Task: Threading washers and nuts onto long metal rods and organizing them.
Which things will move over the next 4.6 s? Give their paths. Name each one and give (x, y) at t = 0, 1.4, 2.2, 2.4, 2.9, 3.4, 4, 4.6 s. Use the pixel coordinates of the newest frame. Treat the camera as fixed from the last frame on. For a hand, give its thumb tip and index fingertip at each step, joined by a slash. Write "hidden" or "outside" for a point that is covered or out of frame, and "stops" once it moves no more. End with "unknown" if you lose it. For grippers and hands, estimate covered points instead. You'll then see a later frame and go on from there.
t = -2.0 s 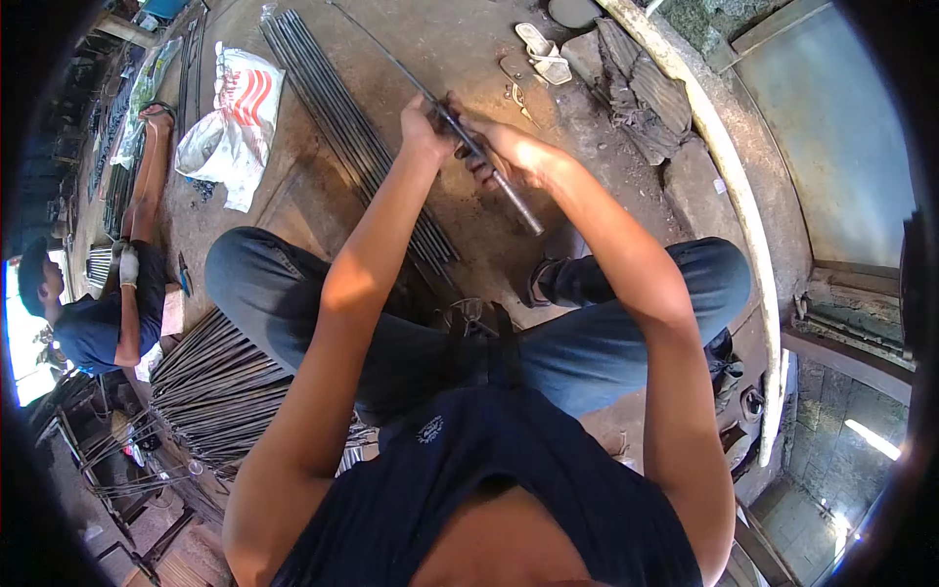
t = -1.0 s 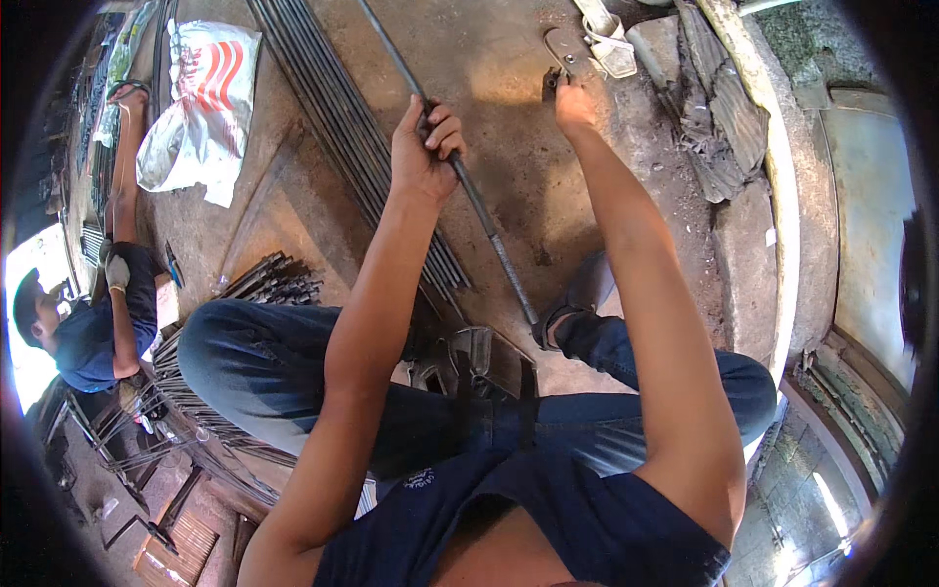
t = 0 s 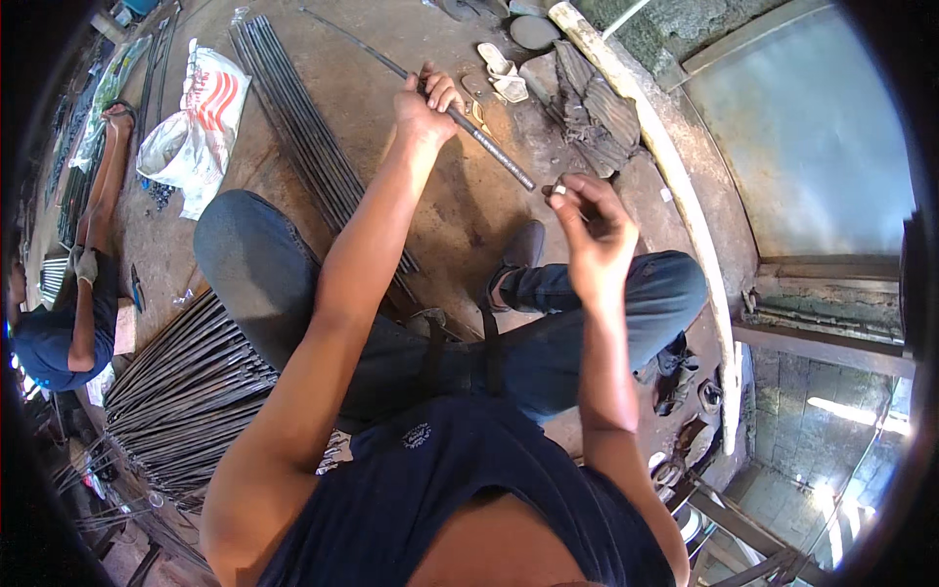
long metal rod with threaded end: (425, 91) (446, 106) (445, 98) (444, 91) (440, 83) (435, 87) (434, 94) (442, 102)
steel hex nut: (559, 189) (562, 212) (501, 224) (491, 226) (473, 230) (572, 195) (557, 199) (556, 205)
left hand: (412, 71)/(429, 67) (434, 88)/(456, 82) (432, 78)/(447, 81) (436, 72)/(443, 78) (427, 62)/(438, 64) (423, 64)/(440, 65) (425, 71)/(440, 70) (426, 78)/(448, 75)
right hand: (558, 198)/(565, 181) (562, 209)/(566, 222) (501, 210)/(500, 211) (479, 257)/(479, 249) (471, 233)/(471, 231) (569, 201)/(580, 183) (552, 211)/(566, 190) (556, 206)/(566, 219)

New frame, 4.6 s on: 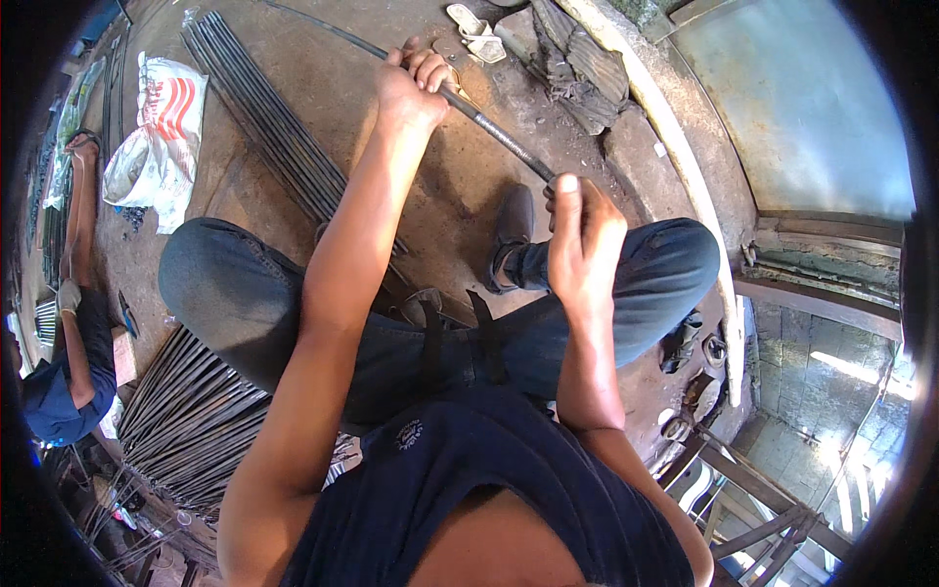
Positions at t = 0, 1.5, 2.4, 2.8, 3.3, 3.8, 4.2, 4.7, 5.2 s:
long metal rod with threaded end: (412, 72) (420, 81) (422, 85) stops
left hand: (392, 48)/(416, 42) (401, 58)/(424, 53) (402, 61)/(426, 57) stops
right hand: (554, 185)/(566, 197) (539, 193)/(558, 198) (536, 198)/(559, 194) (541, 200)/(561, 196) (537, 209)/(553, 189) (536, 201)/(557, 188) (542, 195)/(555, 190) (530, 200)/(549, 185) (546, 204)/(577, 161)

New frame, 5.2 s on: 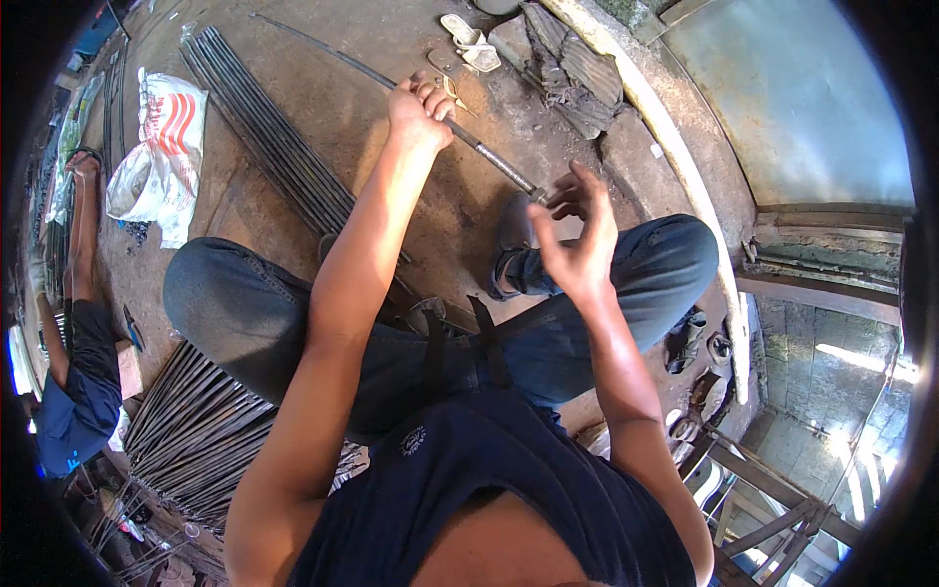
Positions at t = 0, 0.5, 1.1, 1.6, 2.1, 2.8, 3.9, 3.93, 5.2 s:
long metal rod with threaded end: (420, 101) (417, 106) (416, 104) (421, 107) (420, 109) (423, 112) (421, 113) (422, 113) (424, 120)
left hand: (407, 77)/(421, 76) (407, 80)/(421, 78) (405, 77)/(420, 75) (408, 81)/(422, 80) (414, 81)/(424, 81) (415, 83)/(423, 84) (412, 83)/(427, 85) (413, 84)/(426, 86) (419, 90)/(428, 96)
right hand: (542, 207)/(571, 164) (532, 203)/(555, 174) (527, 212)/(544, 182) (523, 203)/(542, 186) (527, 204)/(538, 196) (522, 202)/(537, 196) (518, 202)/(533, 209) (519, 202)/(535, 208) (513, 207)/(539, 199)

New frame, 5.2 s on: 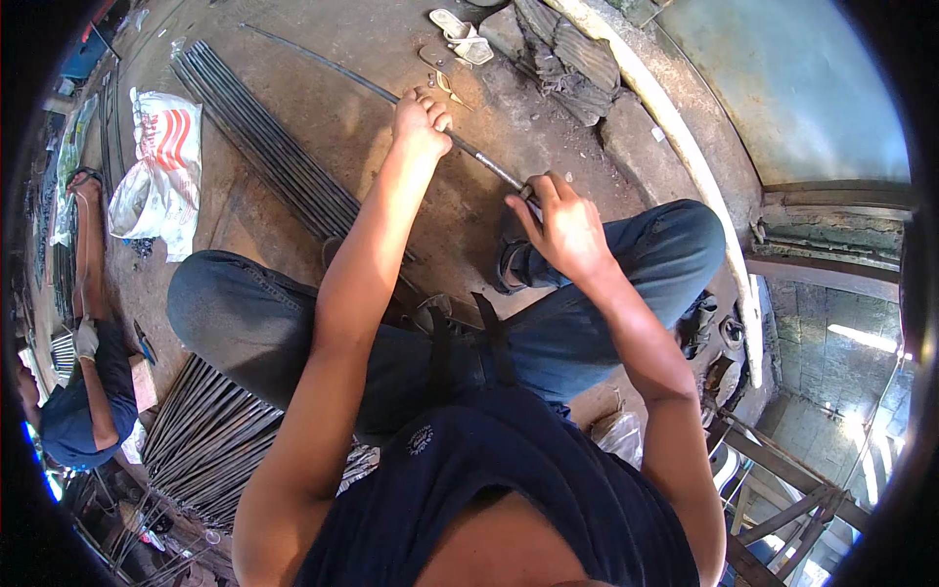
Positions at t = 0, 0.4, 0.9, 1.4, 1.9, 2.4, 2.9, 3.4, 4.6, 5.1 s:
right hand: (513, 201)/(540, 191) (526, 180)/(534, 211) (526, 184)/(526, 219) (516, 198)/(541, 201) (517, 203)/(538, 200) (513, 204)/(533, 194) (520, 203)/(533, 194) (516, 195)/(527, 203) (518, 189)/(540, 165) (523, 185)/(532, 182)

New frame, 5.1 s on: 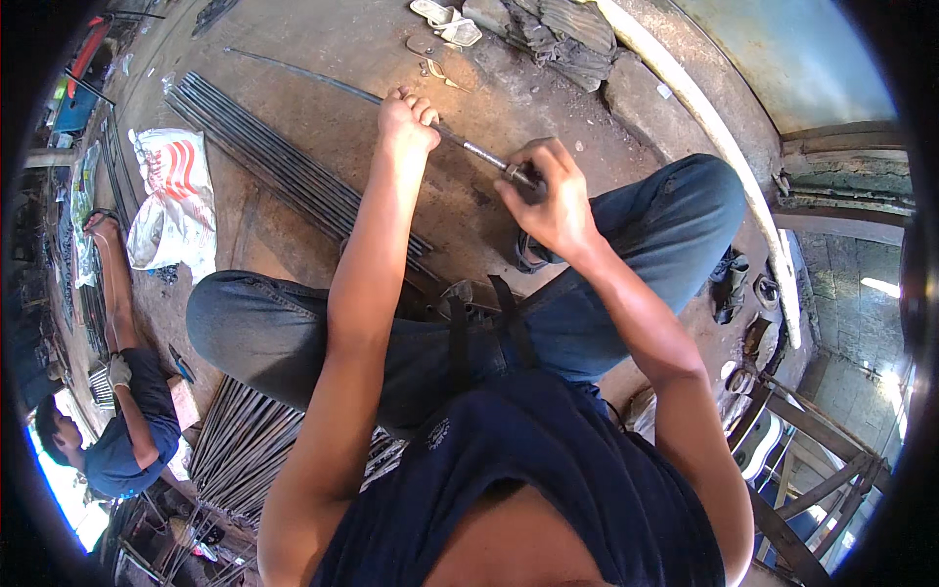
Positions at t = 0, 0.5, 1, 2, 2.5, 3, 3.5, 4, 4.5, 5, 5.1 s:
right hand: (514, 160)/(524, 156) (503, 178)/(520, 179) (502, 177)/(520, 168) (497, 188)/(518, 178) (502, 171)/(520, 161) (504, 178)/(524, 137) (501, 181)/(523, 131) (503, 173)/(518, 130) (501, 169)/(517, 131) (570, 100)/(563, 92) (547, 65)/(538, 65)

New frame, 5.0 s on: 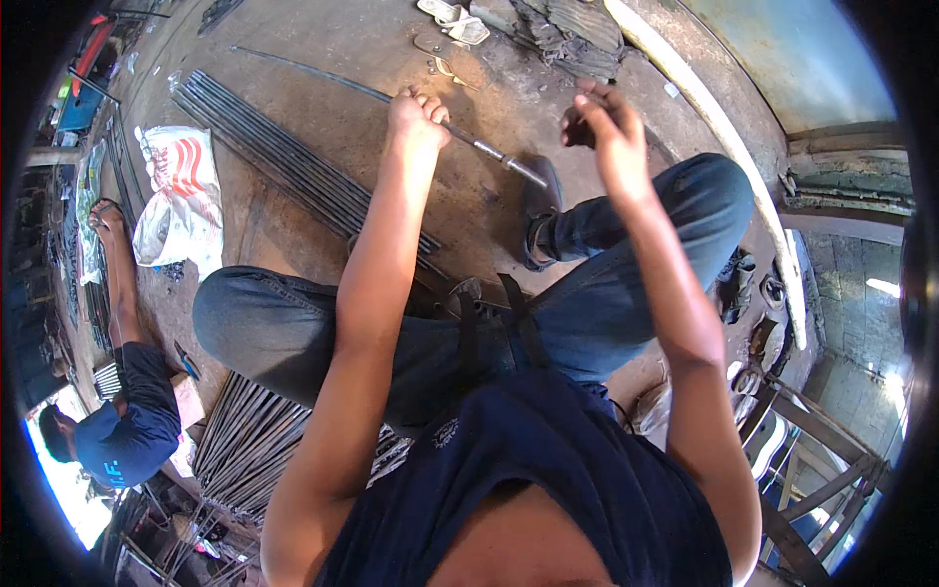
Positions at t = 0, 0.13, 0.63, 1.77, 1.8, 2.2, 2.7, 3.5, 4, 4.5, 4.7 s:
long metal rod with threaded end: (417, 113) (412, 117) (425, 130) (374, 80) (377, 78) (388, 80) (393, 85) stops
steel hex nut: (508, 161) (504, 163) (497, 172) (475, 118) (480, 116) (500, 119) (506, 124) (506, 129) stops
steel hex nut: hidden hidden (465, 76) (553, 132) (556, 142) (541, 148) stops
left hand: (408, 89)/(416, 89) (404, 92)/(413, 93) (422, 108)/(433, 108) (360, 55)/(369, 53) (362, 54)/(372, 52) (370, 58)/(384, 53) (379, 61)/(390, 58) stops
right hand: (577, 97)/(569, 89) (554, 61)/(545, 62) (470, 78)/(465, 73) (549, 140)/(549, 120) (548, 148)/(549, 126) (544, 161)/(550, 139) (543, 159)/(552, 146) (539, 153)/(556, 166) (551, 160)/(560, 159) (541, 165)/(555, 155) (542, 159)/(555, 148)

